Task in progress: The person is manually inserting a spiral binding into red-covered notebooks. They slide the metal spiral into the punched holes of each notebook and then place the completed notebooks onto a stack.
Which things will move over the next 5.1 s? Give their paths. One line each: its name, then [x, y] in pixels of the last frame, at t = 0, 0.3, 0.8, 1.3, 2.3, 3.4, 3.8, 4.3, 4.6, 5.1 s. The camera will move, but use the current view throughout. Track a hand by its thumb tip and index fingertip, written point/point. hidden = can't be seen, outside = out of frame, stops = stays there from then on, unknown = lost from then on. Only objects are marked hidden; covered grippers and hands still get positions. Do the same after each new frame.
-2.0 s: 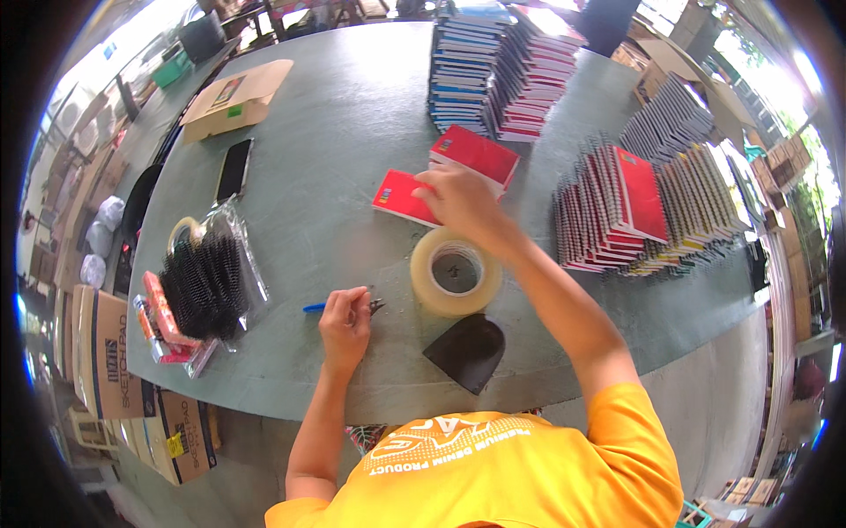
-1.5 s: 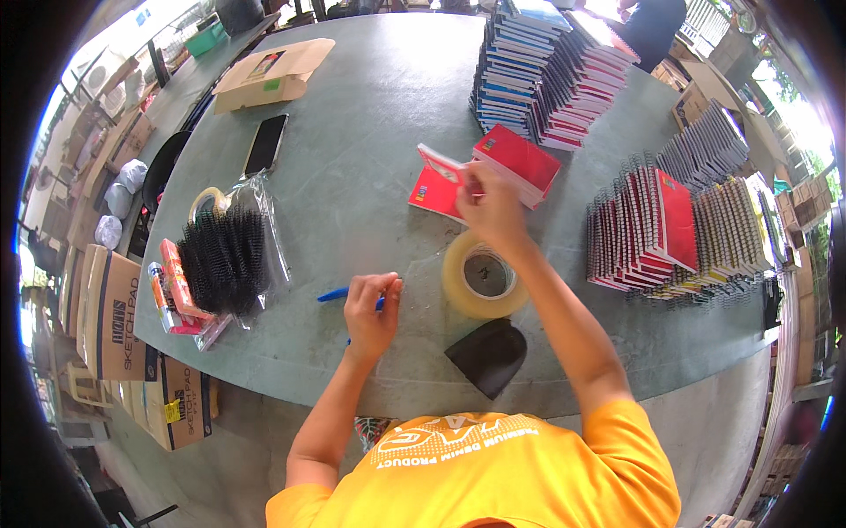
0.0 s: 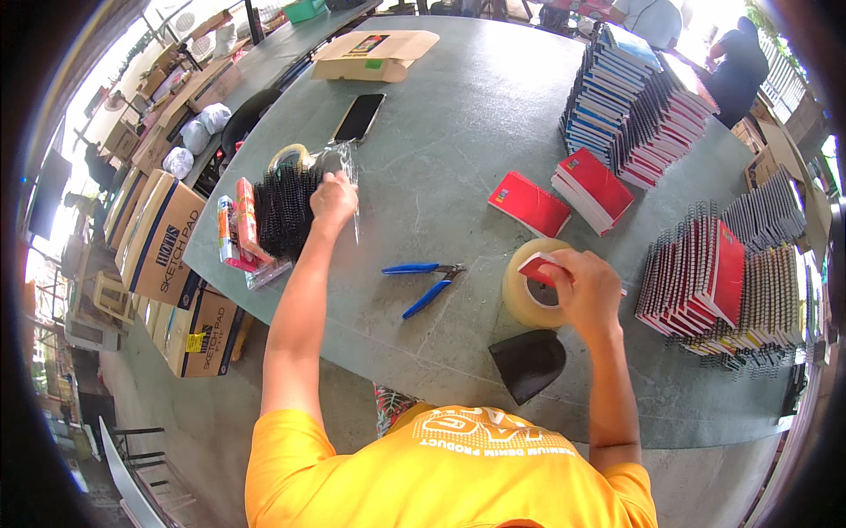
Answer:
black rubber pad: [529, 364] [529, 364] [529, 364] [529, 364] [529, 364] [523, 287] [538, 248] [562, 254] [569, 267] [541, 360]
black spiral coil: hidden [363, 194] [463, 251] [492, 252] [487, 245] [524, 252] [560, 267] [580, 277] [583, 282] [540, 267]
small bunch of black coils: [324, 178] [382, 201] stops
left hand: [352, 188]/[338, 183] [355, 174]/[350, 184] [472, 246]/[471, 243] [512, 264]/[506, 257] [514, 309]/[515, 288] [502, 265]/[519, 245] [520, 248]/[538, 225] [528, 233]/[550, 203] [549, 269]/[577, 253] [535, 339]/[552, 321]
right hand: [547, 267]/[553, 266] [537, 263]/[539, 255] [532, 258]/[532, 248] [532, 256]/[532, 248] [521, 254]/[530, 237] [569, 280]/[571, 270] [562, 290]/[565, 278] [554, 291]/[556, 272] [555, 293]/[554, 271] [565, 290]/[565, 267]

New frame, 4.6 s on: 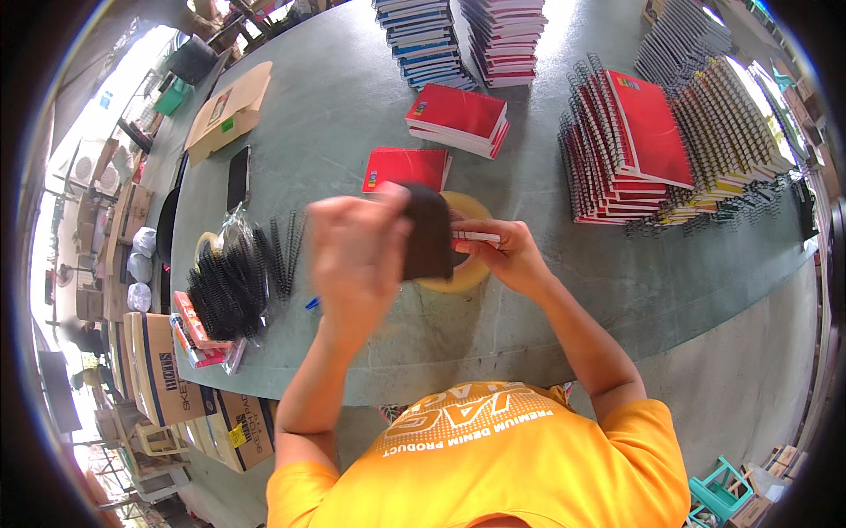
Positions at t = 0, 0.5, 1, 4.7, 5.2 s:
red notebook: [455, 239] [440, 241] [440, 236] [650, 133] [650, 133]
black rubber pad: [420, 234] [467, 329] [454, 334] stops
black spiral coil: [457, 235] [422, 237] [412, 228] [619, 129] [619, 129]
left hand: [415, 241]/[426, 212] [457, 309]/[462, 284] [487, 245]/[494, 226] [491, 140]/[485, 126] [386, 195]/[393, 170]
right hand: [463, 248]/[449, 228] [463, 244]/[450, 222] [480, 248]/[471, 231] unknown

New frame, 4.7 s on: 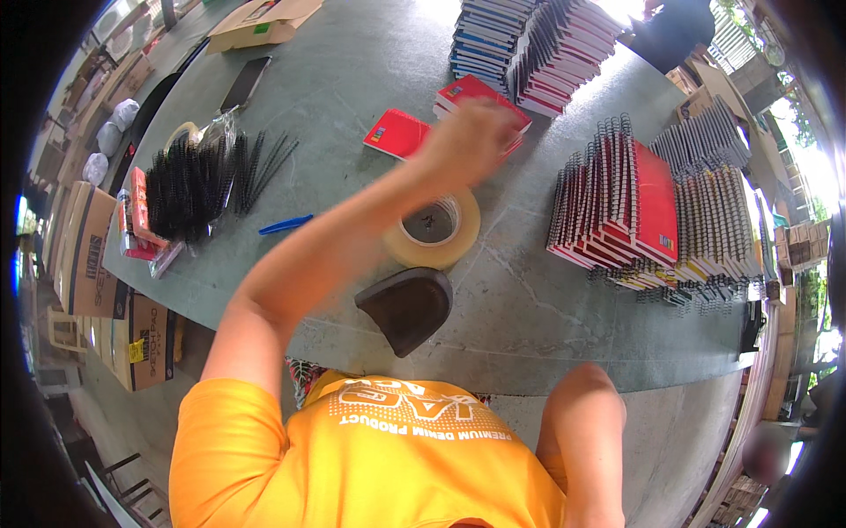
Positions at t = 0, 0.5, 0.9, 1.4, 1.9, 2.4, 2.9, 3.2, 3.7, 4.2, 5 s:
red notebook: [654, 201] [654, 201] [654, 201] [654, 201] [637, 193] [637, 179] [646, 185] stops
red notebook: [399, 136] [414, 140] [414, 140] [413, 141] [414, 140] [402, 139] [443, 187] [411, 210] [417, 199] [428, 203] [435, 209]
black spiral coil: [632, 185] [632, 185] [632, 185] [632, 185] [603, 172] [610, 159] [621, 164] stops
black spiral coil: hidden hidden hidden hidden hidden hidden hidden [284, 153] [314, 167] [352, 200] [361, 191]
left hand: [512, 145]/[510, 131] [380, 157]/[397, 137] [379, 158]/[398, 136] [374, 153]/[392, 133] [382, 155]/[390, 139] [378, 156]/[381, 148] [406, 224]/[417, 208] [290, 158]/[283, 149] [317, 172]/[322, 165] [354, 218]/[362, 202] [364, 199]/[362, 199]

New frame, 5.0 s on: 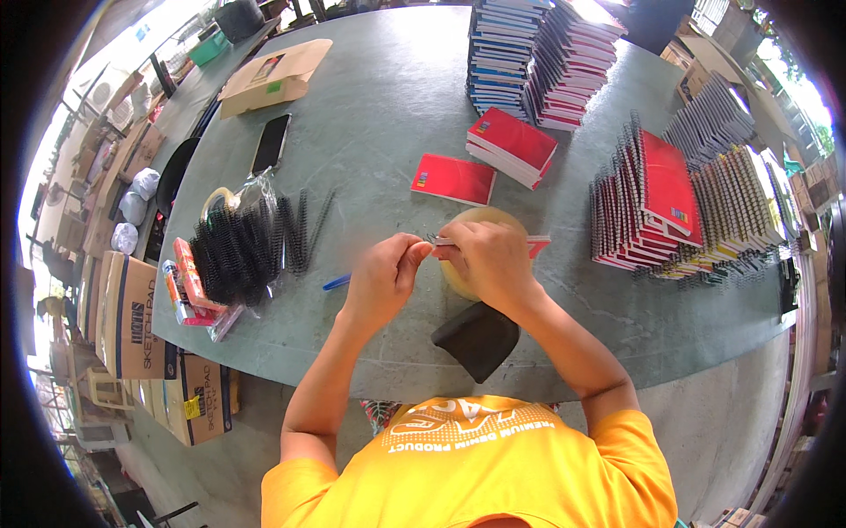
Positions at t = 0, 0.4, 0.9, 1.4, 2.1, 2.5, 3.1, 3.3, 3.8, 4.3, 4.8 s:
red notebook: [493, 247] [494, 248] [483, 243] [479, 244] [475, 245] [486, 238] [498, 251] [490, 261] [494, 262] [482, 246] [482, 245]
black rubber pad: [477, 341] [477, 341] [477, 341] [477, 341] [485, 340] [433, 258] [475, 339] [466, 338] stops
black spiral coil: [420, 239] [422, 241] [386, 243] [384, 253] [403, 227] [443, 219] [415, 230] [481, 267] [480, 279] [455, 244] [424, 228]
left hand: [425, 247]/[422, 246] [422, 241]/[419, 236] [608, 501]/[627, 442] [662, 199]/[633, 178] [486, 335]/[483, 300] [406, 246]/[404, 209] [468, 306]/[480, 274] [438, 260]/[452, 237] [438, 270]/[440, 254] [441, 257]/[437, 236] [569, 365]/[577, 352]
right hand: [438, 249]/[452, 244] [444, 251]/[447, 242] [424, 237]/[433, 227] [417, 243]/[427, 235] [488, 242]/[484, 227] [503, 243]/[500, 229] [506, 263]/[507, 248] [565, 270]/[578, 237] [663, 235]/[686, 213] [470, 259]/[475, 241] [480, 244]/[479, 228]

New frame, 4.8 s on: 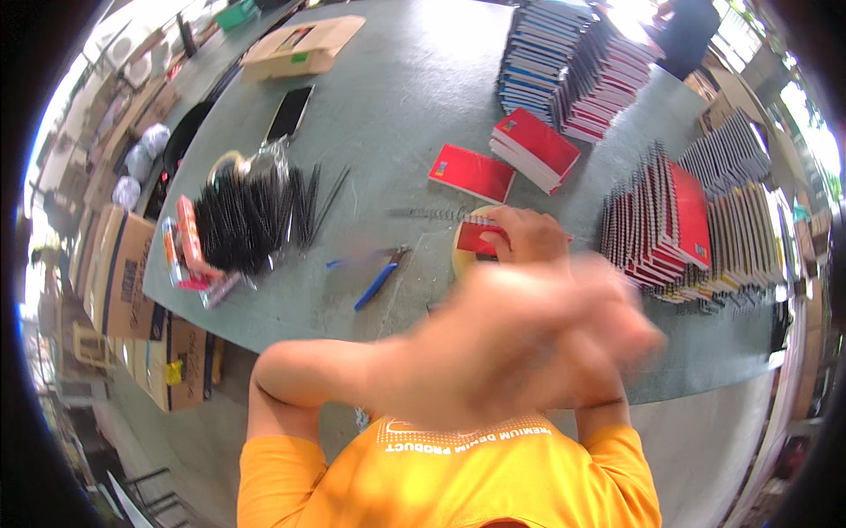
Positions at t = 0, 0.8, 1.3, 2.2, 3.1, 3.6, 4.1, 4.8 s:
red notebook: [502, 242] [517, 244] [518, 247] [514, 249] [507, 258] [507, 250] [521, 250] [544, 256]
black rubber pad: [474, 333] [474, 333] [474, 333] [474, 333] [474, 303] [489, 286] [521, 255] [529, 248]
black spiral coil: [447, 215] [447, 216] [473, 230] [470, 227] [457, 236] [467, 216] [536, 235] [556, 252]
left hand: [593, 368]/[600, 357] [596, 522]/[604, 506] [452, 242]/[462, 218] [459, 233]/[452, 230] [448, 265]/[463, 243] [468, 254]/[485, 232] [491, 231]/[512, 204] [515, 249]/[533, 228]
right hand: [500, 240]/[502, 224] [501, 237]/[495, 224] [491, 241]/[495, 221] [527, 255]/[529, 235] [521, 256]/[522, 244] [524, 257]/[524, 237] [530, 258]/[527, 238] [533, 259]/[527, 238]

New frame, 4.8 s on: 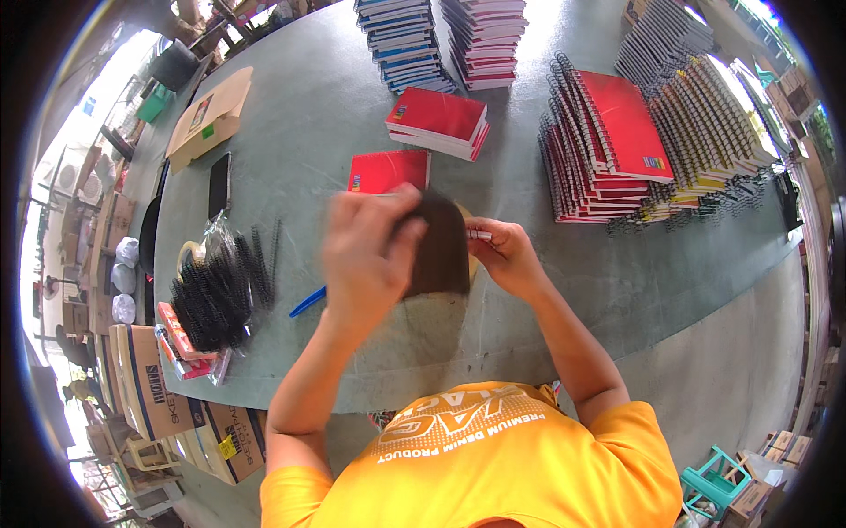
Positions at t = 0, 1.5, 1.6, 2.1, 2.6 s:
red notebook: [473, 235] [437, 236] [438, 237] [398, 230] [664, 111]
black rubber pad: [431, 246] [452, 343] stops
black spiral coil: [469, 234] [406, 228] [410, 228] [419, 202] [627, 101]
left hand: [425, 248]/[431, 221] [475, 243]/[482, 230] [460, 237]/[466, 221] [385, 255]/[371, 241] outside
right hand: [463, 242]/[448, 224] [471, 243]/[466, 229] [468, 246]/[464, 230] [487, 219]/[492, 187] [671, 108]/[668, 78]

